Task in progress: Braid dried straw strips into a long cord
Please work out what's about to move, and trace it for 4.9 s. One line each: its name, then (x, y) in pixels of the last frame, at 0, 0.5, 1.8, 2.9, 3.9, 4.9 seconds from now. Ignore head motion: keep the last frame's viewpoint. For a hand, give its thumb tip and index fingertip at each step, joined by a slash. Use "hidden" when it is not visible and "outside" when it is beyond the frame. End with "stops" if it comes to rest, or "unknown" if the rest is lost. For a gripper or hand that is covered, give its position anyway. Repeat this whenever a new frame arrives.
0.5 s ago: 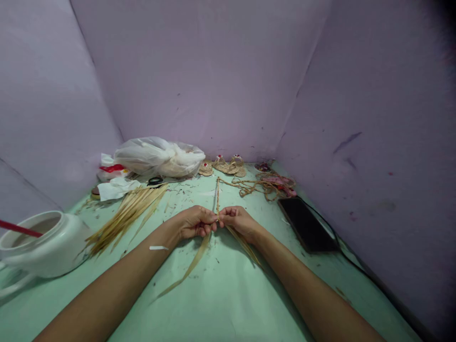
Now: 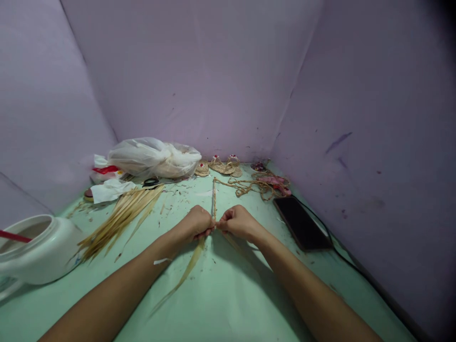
right hand: (221, 227)/(221, 233) (217, 229)/(219, 235) (213, 223)/(214, 224) (212, 222)/(214, 222) (215, 239)/(212, 244) (215, 228)/(213, 227)

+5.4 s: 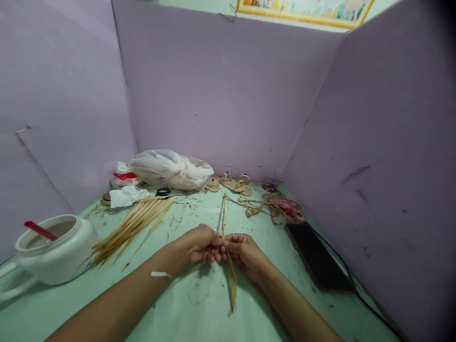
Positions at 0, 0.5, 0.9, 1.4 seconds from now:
left hand: (225, 244)/(225, 249) (218, 252)/(218, 252) stops
right hand: (220, 244)/(222, 249) (230, 251)/(227, 256) (222, 263)/(222, 272) (220, 246)/(226, 255)

